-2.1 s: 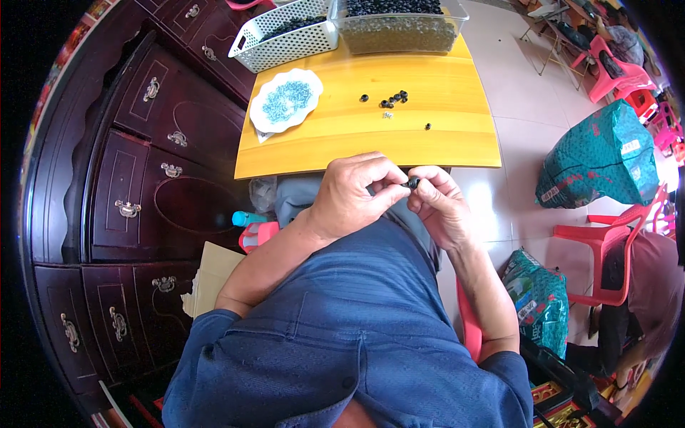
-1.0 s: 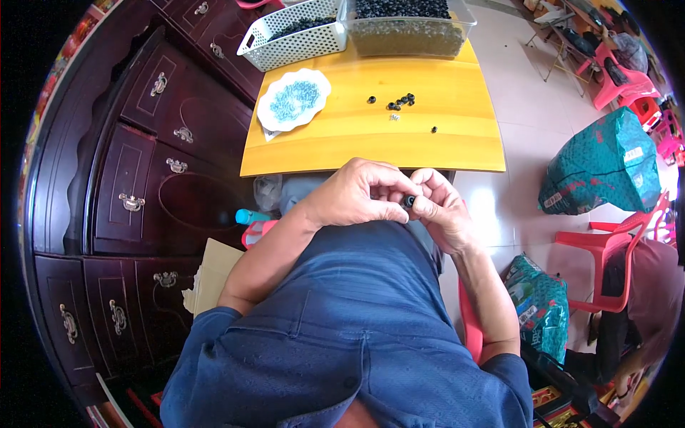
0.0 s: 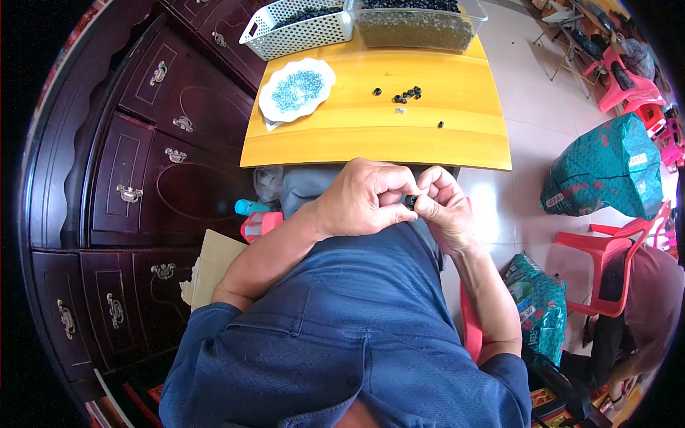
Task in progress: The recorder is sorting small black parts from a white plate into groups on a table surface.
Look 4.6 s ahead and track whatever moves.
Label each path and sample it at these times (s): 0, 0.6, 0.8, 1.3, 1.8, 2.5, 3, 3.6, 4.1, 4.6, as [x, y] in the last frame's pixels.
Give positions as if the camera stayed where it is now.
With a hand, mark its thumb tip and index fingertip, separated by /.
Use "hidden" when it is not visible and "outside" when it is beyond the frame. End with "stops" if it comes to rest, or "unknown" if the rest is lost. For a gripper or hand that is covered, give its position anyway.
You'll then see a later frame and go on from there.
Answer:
black round plastic cap: [410, 201] [414, 186] [416, 181] [417, 177] [416, 176] [407, 186] [408, 191] [413, 185] [407, 121] [380, 94]
left hand: [409, 216]/[410, 199] [414, 198]/[422, 176] [414, 194]/[414, 177] [410, 185]/[407, 181] [407, 184]/[403, 183] [403, 201]/[415, 173] [407, 207]/[414, 189] [408, 195]/[416, 183] [408, 128]/[410, 112] [380, 97]/[382, 91]
right hand: [420, 199]/[423, 185] [427, 185]/[413, 173] [428, 182]/[416, 172] [427, 179]/[423, 169] [423, 181]/[422, 172] [416, 187]/[417, 177] [417, 188]/[426, 187] [424, 181]/[425, 184] [429, 180]/[420, 189] [422, 187]/[417, 192]

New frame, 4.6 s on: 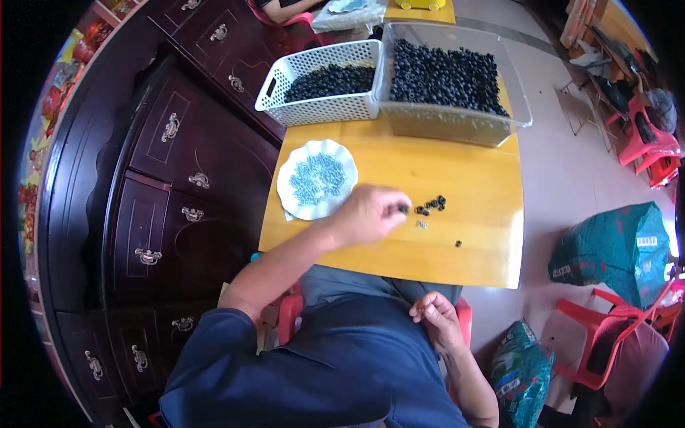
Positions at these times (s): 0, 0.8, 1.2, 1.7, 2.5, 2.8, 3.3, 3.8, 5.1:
black round plastic cap: [399, 197] [399, 197] [402, 202] [411, 254] [413, 258] [412, 257] [415, 256] [416, 255] [422, 250]
black round plastic cap: [420, 210] [420, 210] [420, 210] [420, 210] [423, 198] hidden hidden hidden [426, 191]
left hand: [401, 213]/[405, 204] [393, 217]/[395, 211] [401, 210]/[401, 201] [411, 260]/[415, 250] [420, 213]/[422, 209] [429, 214]/[427, 209] [430, 211]/[426, 210] [428, 215]/[426, 211] [402, 241]/[404, 237]
right hand: [429, 306]/[424, 306] [449, 272]/[447, 274] [430, 271]/[428, 274] [423, 255]/[411, 254] [420, 258]/[413, 253] [420, 257]/[413, 251] [422, 255]/[414, 250] [422, 254]/[415, 250] [427, 252]/[421, 244]

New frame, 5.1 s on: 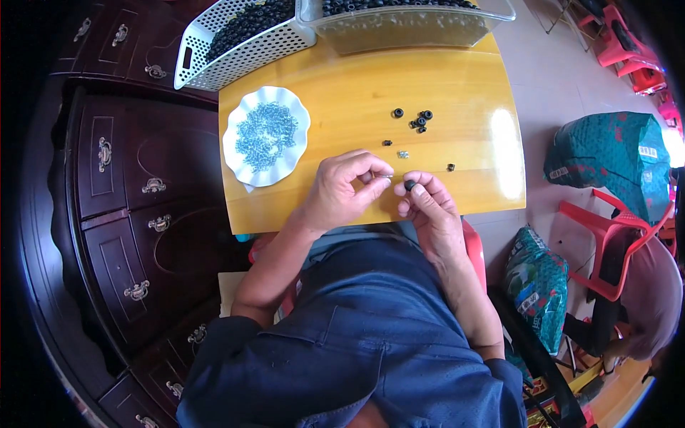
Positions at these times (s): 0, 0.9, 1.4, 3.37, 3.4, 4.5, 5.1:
black round plastic cap: [410, 185] [412, 186] [414, 186] [395, 202] [394, 202] [405, 193] [407, 189]
small black plastic insert: [386, 142] [386, 142] [386, 142] [386, 142] [386, 142] hidden [404, 189]
tiny metal spring: [390, 177] [346, 173] hidden hidden hidden hidden hidden
left hand: [383, 180]/[385, 176] [343, 174]/[340, 171] [338, 178]/[336, 180] [392, 209]/[388, 193] [392, 210]/[388, 192] [383, 146]/[383, 140] [399, 192]/[395, 185]
right hand: [417, 187]/[407, 177] [419, 186]/[410, 178] [421, 188]/[413, 179] [406, 200]/[395, 195] [406, 201]/[395, 196] [416, 192]/[404, 187] [421, 187]/[409, 182]

